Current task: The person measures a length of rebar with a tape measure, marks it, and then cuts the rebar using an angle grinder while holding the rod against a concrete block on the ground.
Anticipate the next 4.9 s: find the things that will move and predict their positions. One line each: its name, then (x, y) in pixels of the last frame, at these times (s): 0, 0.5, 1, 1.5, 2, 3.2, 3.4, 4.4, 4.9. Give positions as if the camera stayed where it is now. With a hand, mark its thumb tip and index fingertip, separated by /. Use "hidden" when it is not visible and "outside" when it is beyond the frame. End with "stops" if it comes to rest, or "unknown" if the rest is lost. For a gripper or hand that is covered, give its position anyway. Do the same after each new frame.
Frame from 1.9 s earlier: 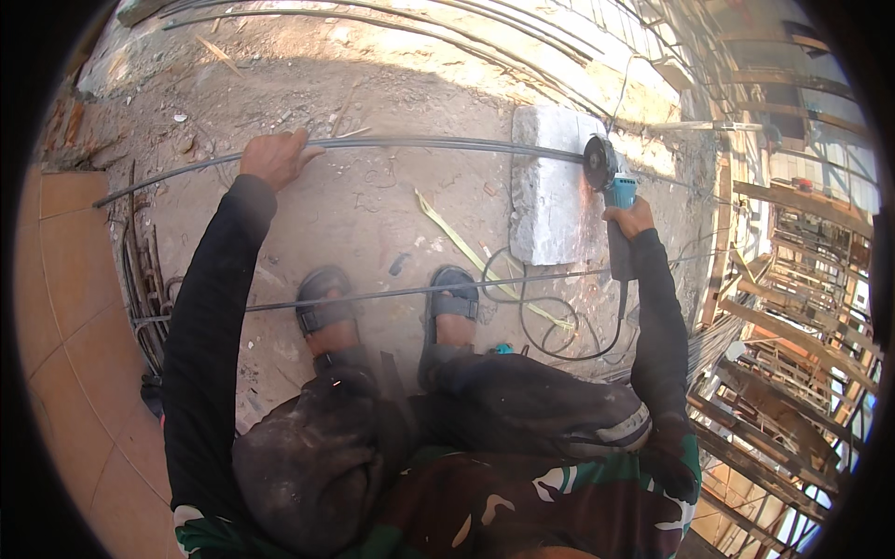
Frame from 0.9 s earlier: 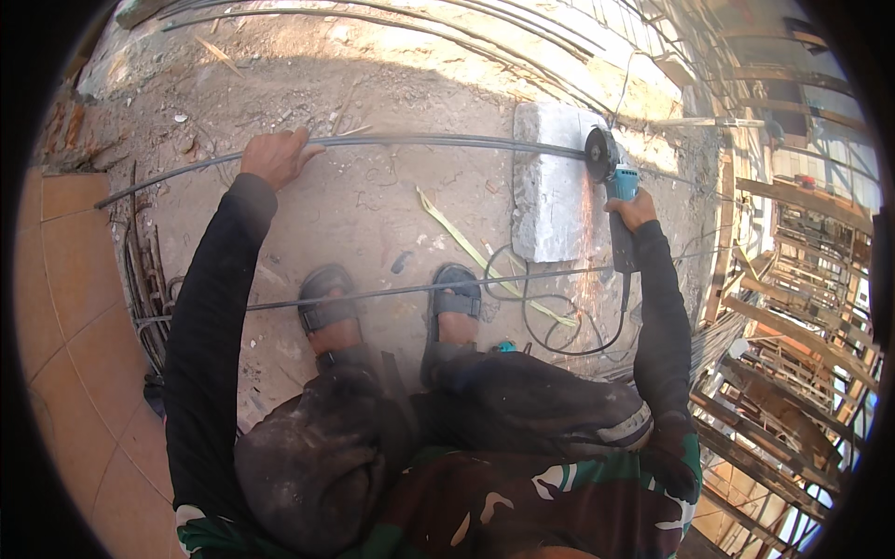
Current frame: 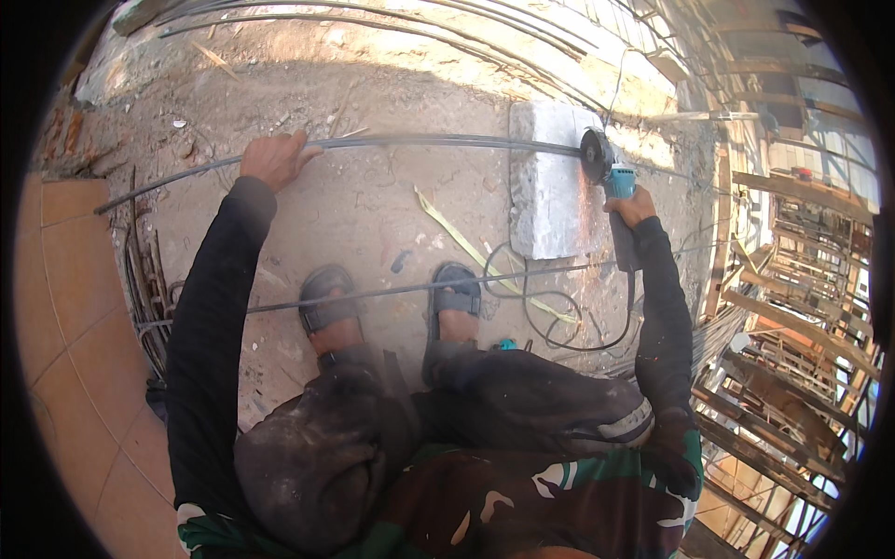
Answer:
teal angle grinder: (618, 189) (637, 206) (637, 218) (633, 238) (638, 232) (626, 226) (625, 218) (591, 303) (581, 302)
short steel rebar rod: (350, 140) (358, 138) (357, 140) (364, 129) (346, 117) (344, 106) stops
steel rebar rod: (357, 143) (368, 141) (372, 144) (392, 127) (370, 110) (425, 32) (429, 32) (411, 50) (393, 59)
left hand: (318, 150)/(292, 146) (312, 150)/(292, 139) (302, 153)/(285, 144) (296, 139)/(267, 140) (299, 116)/(276, 115) (385, 28)/(322, 19) (378, 28)/(317, 20) (346, 43)/(294, 47) (340, 56)/(293, 61)
right hand: (608, 203)/(618, 198) (623, 215)/(638, 210) (619, 222)/(621, 216) (598, 235)/(604, 232) (605, 231)/(605, 226) (586, 225)/(581, 222) (585, 214)/(568, 213) (582, 295)/(568, 297) (575, 295)/(565, 314)

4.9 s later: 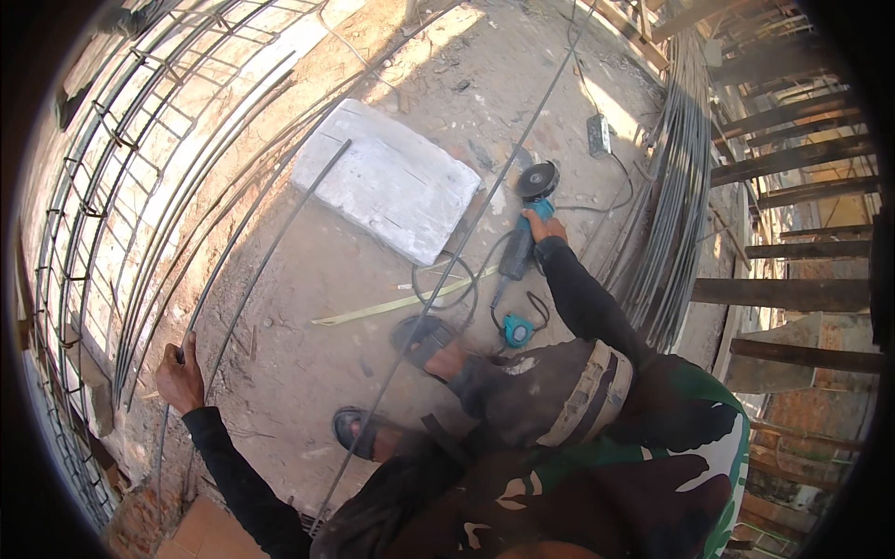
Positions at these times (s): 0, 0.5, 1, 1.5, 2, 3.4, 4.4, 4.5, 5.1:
teal angle grinder: (530, 219) (527, 215) (531, 220) (520, 206) (519, 205) (540, 213) stops
steel rebar rod: (207, 286) (206, 288) (208, 288) (213, 297) (232, 284) (224, 289) (203, 328) (204, 330) (309, 313)
left hand: (187, 333)/(179, 365) (187, 335)/(180, 366) (189, 338)/(182, 367) (196, 340)/(187, 370) (215, 332)/(203, 352) (204, 352)/(201, 386) (187, 391)/(180, 424) (189, 391)/(182, 424) (283, 370)/(279, 364)
right hand: (526, 212)/(544, 227) (519, 211)/(540, 225) (531, 207)/(531, 221) (529, 196)/(515, 207) (504, 206)/(545, 214) (268, 176)/(258, 197) (251, 217)/(240, 238) (253, 215)/(244, 237) (362, 215)/(358, 231)

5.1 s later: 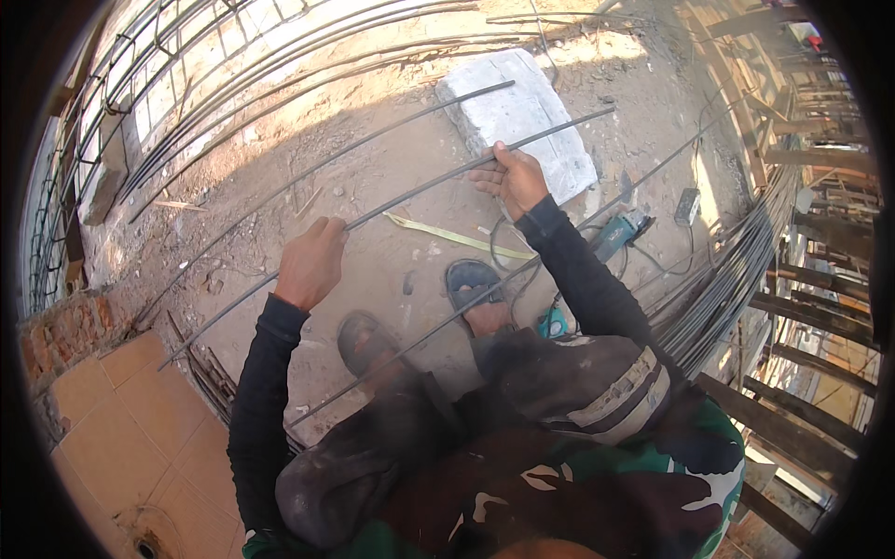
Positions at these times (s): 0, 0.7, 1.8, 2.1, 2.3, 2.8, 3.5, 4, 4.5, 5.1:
steel rebar rod: (399, 200) (430, 276) (378, 295) (347, 280) (340, 283) (342, 279) (344, 281) (336, 285) (356, 271) (349, 246)
long steel rebar rod: (506, 279) (506, 279) (436, 261) (402, 249) (394, 255) (391, 254) (402, 250) (391, 256) (430, 233) (421, 206)
left hand: (338, 240)/(336, 233) (412, 298)/(414, 289) (402, 283)/(395, 285) (357, 274)/(352, 277) (334, 291)/(331, 296) (330, 293)/(324, 299) (330, 298)/(323, 304) (308, 310)/(308, 318) (294, 317)/(293, 328) (281, 297)/(279, 310)
right hand: (496, 144)/(481, 155) (507, 219)/(516, 207) (442, 254)/(449, 246) (402, 246)/(412, 235) (396, 249)/(404, 242) (393, 249)/(405, 240) (422, 239)/(438, 225) (395, 248)/(407, 244) (404, 252)/(418, 234) (391, 231)/(407, 213)

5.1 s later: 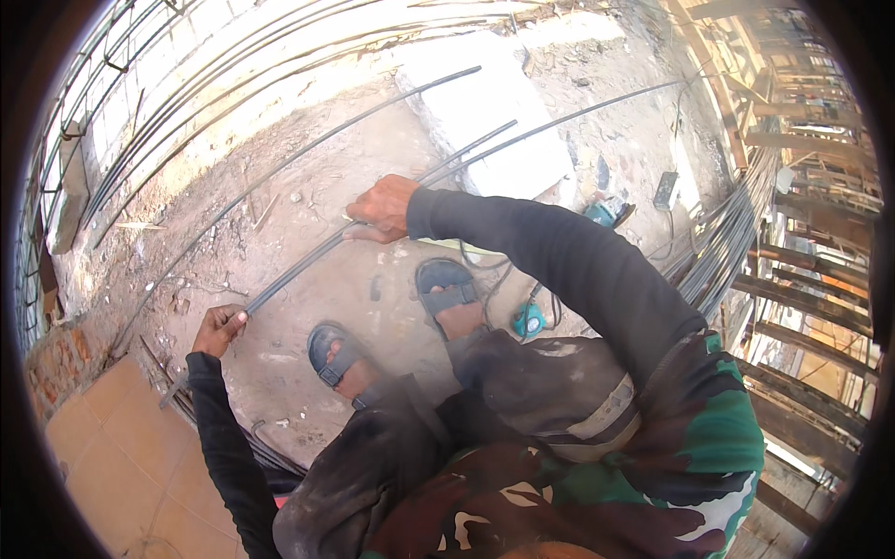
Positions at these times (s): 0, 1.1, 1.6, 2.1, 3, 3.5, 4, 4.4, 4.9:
steel rebar rod: (310, 254) (303, 255) (295, 249) (311, 281) (320, 253) (350, 243) (383, 250) (350, 274) (359, 264)
long steel rebar rod: (385, 207) (378, 212) (357, 227) (345, 234) (394, 211) (435, 182) (464, 199) (415, 236) (426, 230)
left hand: (246, 312)/(245, 325) (243, 311)/(239, 302) (229, 304)/(225, 301) (253, 331)/(253, 320) (246, 327)/(237, 321) (243, 335)/(230, 355) (272, 337)/(259, 352) (278, 336)/(265, 343) (270, 335)/(267, 346)
right hand: (352, 237)/(369, 216) (365, 228)/(376, 206) (366, 211)/(375, 199) (395, 231)/(401, 220) (391, 221)/(373, 212) (374, 232)/(405, 210) (427, 229)/(451, 209) (434, 232)/(442, 212) (436, 231)/(444, 208)

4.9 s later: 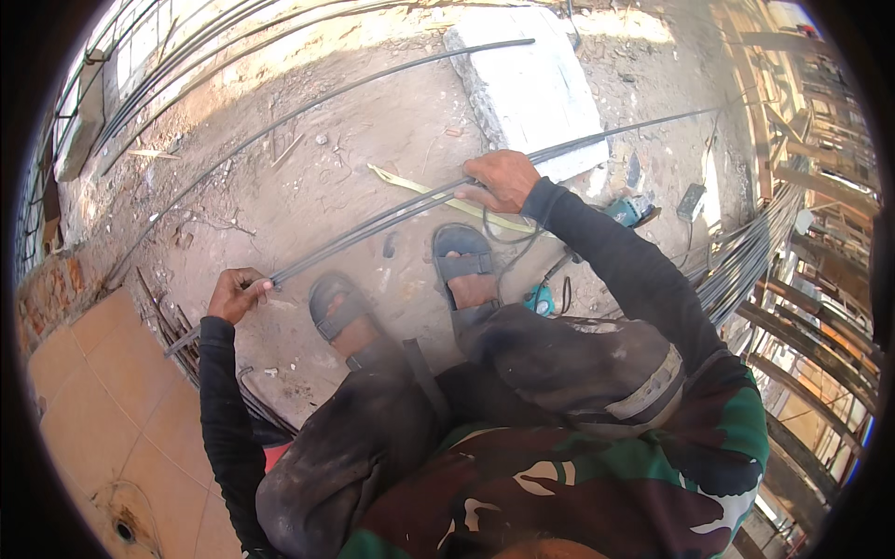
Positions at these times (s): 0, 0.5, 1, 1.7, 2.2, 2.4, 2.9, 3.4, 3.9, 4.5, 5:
steel rebar rod: (375, 219) (322, 244) (317, 259) (364, 232) (314, 261) (315, 260) (319, 257) (316, 258) (347, 243) (336, 247) (324, 251)
long steel rebar rod: (450, 194) (389, 218) (385, 232) (448, 198) (380, 232) (380, 230) (383, 227) (380, 230) (408, 218) (398, 219) (387, 224)
left hand: (271, 282)/(267, 292) (278, 278)/(264, 284) (255, 302)/(249, 305) (253, 308)/(234, 314) (250, 307)/(239, 319) (254, 310)/(240, 317) (254, 316)/(238, 307) (243, 321)/(237, 304) (223, 329)/(222, 320) (220, 332)/(221, 318) (275, 289)/(270, 279)
right hand: (460, 197)/(472, 175) (465, 185)/(482, 173) (423, 210)/(436, 199) (407, 224)/(424, 201) (413, 216)/(431, 201) (415, 216)/(434, 201) (410, 219)/(420, 205) (414, 220)/(421, 206) (419, 219)/(422, 205) (422, 213)/(437, 196) (426, 211)/(438, 196)

